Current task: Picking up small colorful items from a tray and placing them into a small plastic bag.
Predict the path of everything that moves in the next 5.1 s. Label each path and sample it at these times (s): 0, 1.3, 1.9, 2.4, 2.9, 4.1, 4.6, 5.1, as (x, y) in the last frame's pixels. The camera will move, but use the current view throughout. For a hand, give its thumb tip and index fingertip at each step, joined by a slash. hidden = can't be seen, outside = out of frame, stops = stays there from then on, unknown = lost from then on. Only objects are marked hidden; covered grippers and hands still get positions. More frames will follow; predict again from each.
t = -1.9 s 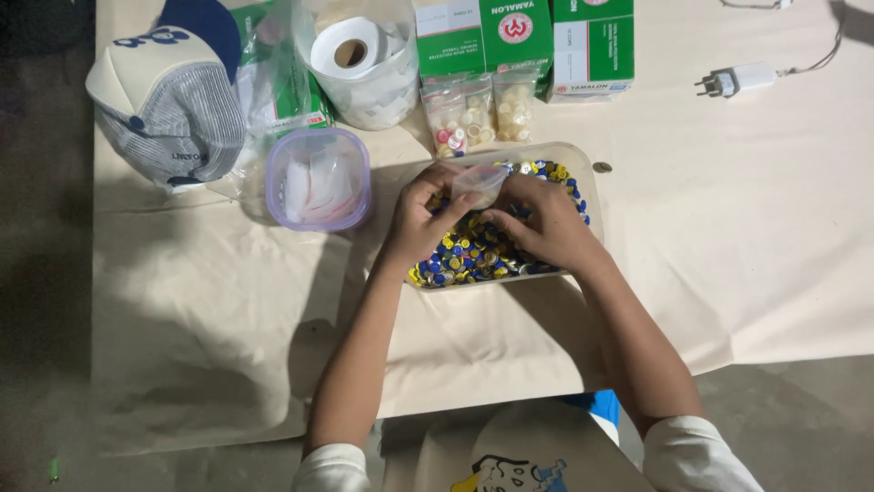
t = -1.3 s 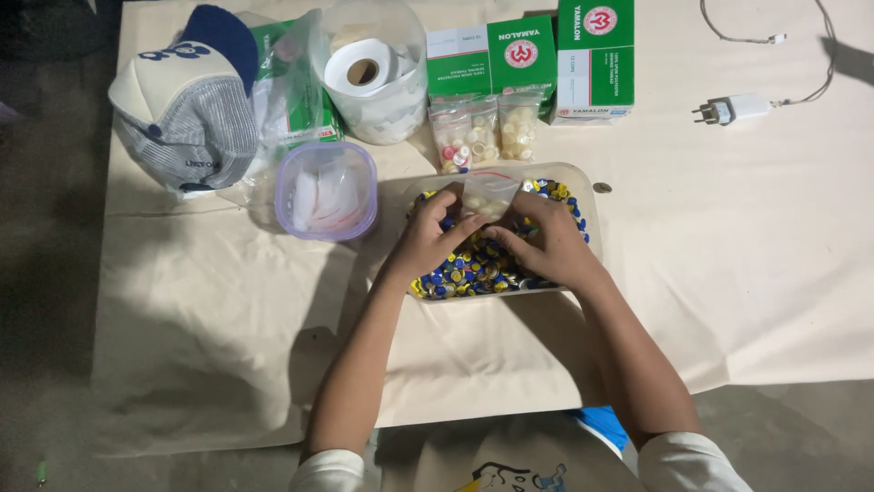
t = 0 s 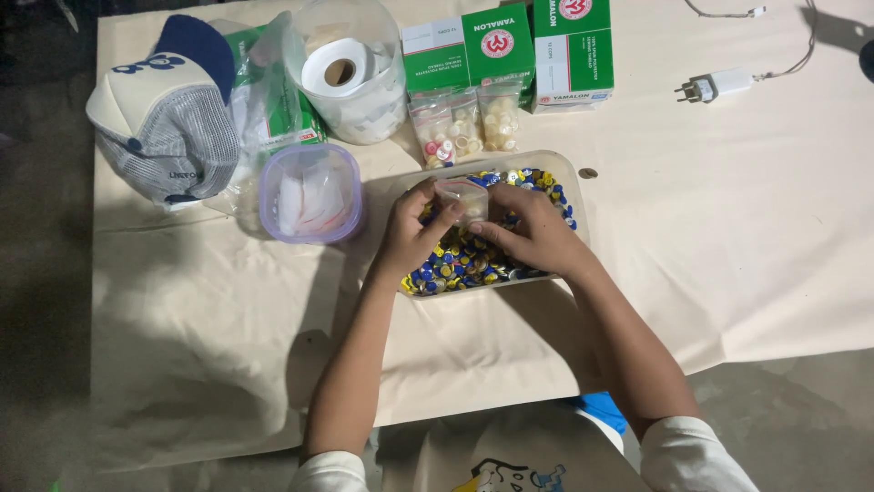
small clear zip bag of pale buttons: (462, 201) (425, 168) (426, 169) (429, 168) (443, 177) (473, 201) (483, 188) (462, 187)
left hand: (470, 196)/(465, 201) (431, 177)/(425, 161) (432, 178)/(426, 161) (437, 180)/(429, 160) (445, 189)/(442, 166) (467, 210)/(469, 189) (477, 227)/(474, 175) (459, 209)/(450, 164)
right hand: (472, 222)/(478, 213) (506, 207)/(500, 194) (499, 216)/(498, 209) (497, 217)/(486, 210) (493, 198)/(485, 191) (491, 192)/(499, 171) (482, 204)/(490, 193) (481, 211)/(484, 185)

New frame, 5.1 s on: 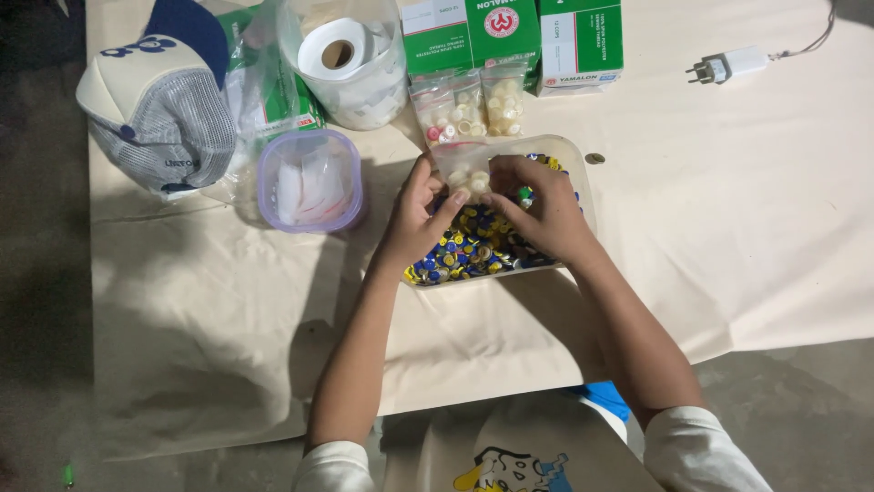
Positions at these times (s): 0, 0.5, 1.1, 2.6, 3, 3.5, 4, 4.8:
small clear zip bag of pale buttons: (464, 174) (478, 186) (472, 167) (482, 190) (423, 162) (418, 162) stops
left hand: (462, 195)/(452, 149) (479, 200)/(473, 180) (485, 206)/(473, 185) (475, 195)/(470, 185) (417, 159)/(419, 174) (414, 157)/(406, 183) (401, 153)/(394, 180) (402, 158)/(396, 186)
right hand: (484, 198)/(488, 171) (488, 187)/(494, 183) (482, 199)/(500, 204) (487, 196)/(485, 194) (504, 196)/(513, 169) (481, 211)/(460, 182) (506, 197)/(514, 173) (527, 178)/(509, 163)

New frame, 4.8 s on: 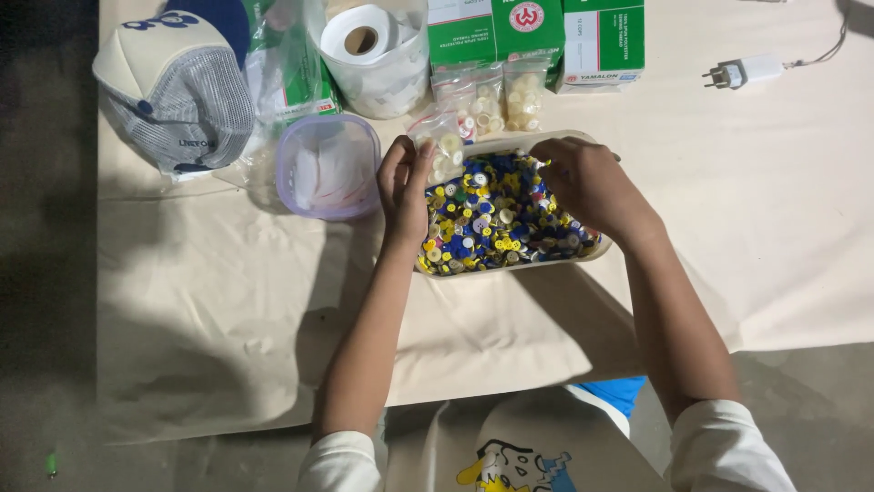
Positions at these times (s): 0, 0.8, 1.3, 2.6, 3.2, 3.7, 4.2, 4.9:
small clear zip bag of pale buttons: (438, 148) (437, 147) (439, 148) (445, 147) (444, 147) (438, 144) (457, 152) (473, 161)
left hand: (429, 143)/(420, 172) (429, 140)/(418, 171) (432, 141)/(423, 171) (437, 141)/(428, 170) (435, 141)/(427, 169) (425, 135)/(428, 159) (445, 147)/(450, 157) (458, 153)/(463, 151)
right hand: (549, 169)/(532, 154) (504, 186)/(469, 179) (505, 193)/(486, 174) (477, 206)/(455, 202) (494, 181)/(491, 177) (476, 188)/(471, 178) (498, 171)/(497, 171) (511, 177)/(496, 173)

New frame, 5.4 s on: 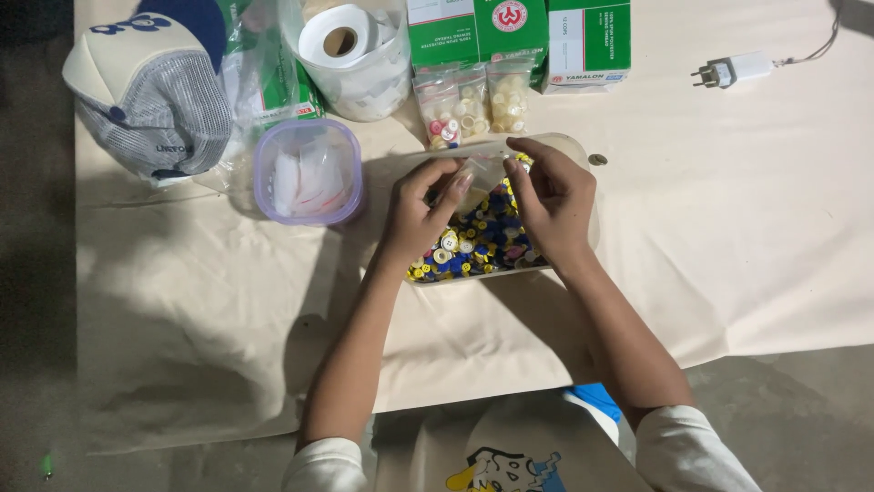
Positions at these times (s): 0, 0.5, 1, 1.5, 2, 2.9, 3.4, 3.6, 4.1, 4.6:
small clear zip bag of pale buttons: (477, 179) (472, 175) (482, 178) (482, 183) (471, 181) (455, 176) (436, 158) (425, 156) (411, 151) (408, 153)
left hand: (471, 178)/(470, 170) (459, 172)/(462, 168) (466, 179)/(467, 174) (470, 181)/(469, 176) (460, 172)/(460, 160) (474, 188)/(470, 163) (451, 171)/(431, 167) (436, 158)/(418, 157) (422, 150)/(406, 148) (416, 150)/(403, 148)
right hand: (510, 161)/(509, 143) (527, 178)/(506, 166) (527, 154)/(511, 144) (533, 160)/(514, 138) (493, 189)/(497, 172) (478, 201)/(478, 178) (506, 180)/(522, 157) (483, 220)/(488, 186) (496, 191)/(499, 167) (460, 213)/(439, 197)

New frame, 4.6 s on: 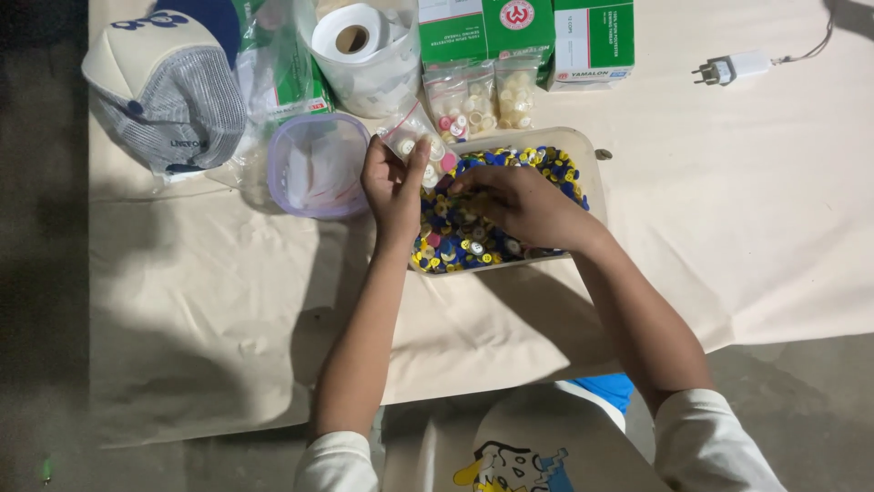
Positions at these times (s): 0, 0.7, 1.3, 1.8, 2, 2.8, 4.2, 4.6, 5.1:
right hand: (472, 202)/(451, 187) (473, 210)/(461, 187) (444, 251)/(421, 241) (518, 197)/(493, 176) (523, 183)/(498, 169) (512, 210)/(485, 196) (482, 197)/(469, 193) (466, 223)/(457, 222) (478, 206)/(473, 195)

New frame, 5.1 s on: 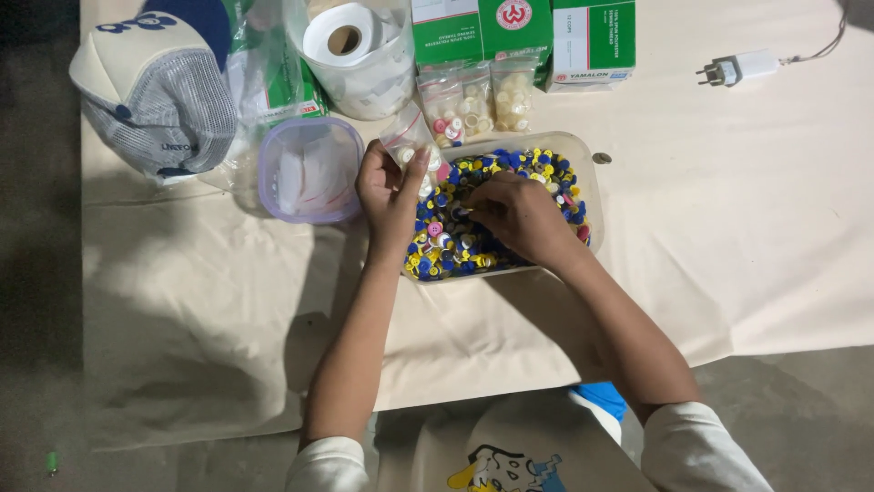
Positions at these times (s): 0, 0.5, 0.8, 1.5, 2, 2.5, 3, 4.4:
small clear zip bag of pale buttons: (414, 149) (463, 166) (446, 156) (476, 186) (425, 150) (427, 149) (428, 149) (475, 181)
pink button: (436, 228) (436, 228) (436, 228) (436, 228) (436, 228) (436, 228) hidden (504, 167)
left hand: (426, 150)/(412, 153) (474, 172)/(460, 165) (452, 163)/(441, 161) (477, 187)/(470, 188) (433, 151)/(429, 155) (435, 154)/(429, 154) (432, 154)/(426, 154) (471, 183)/(467, 177)
right hand: (472, 212)/(466, 201) (510, 159)/(507, 154) (510, 162)/(497, 155) (501, 171)/(492, 170) (474, 206)/(470, 199) (470, 203)/(465, 196) (455, 238)/(434, 232) (494, 169)/(504, 152)

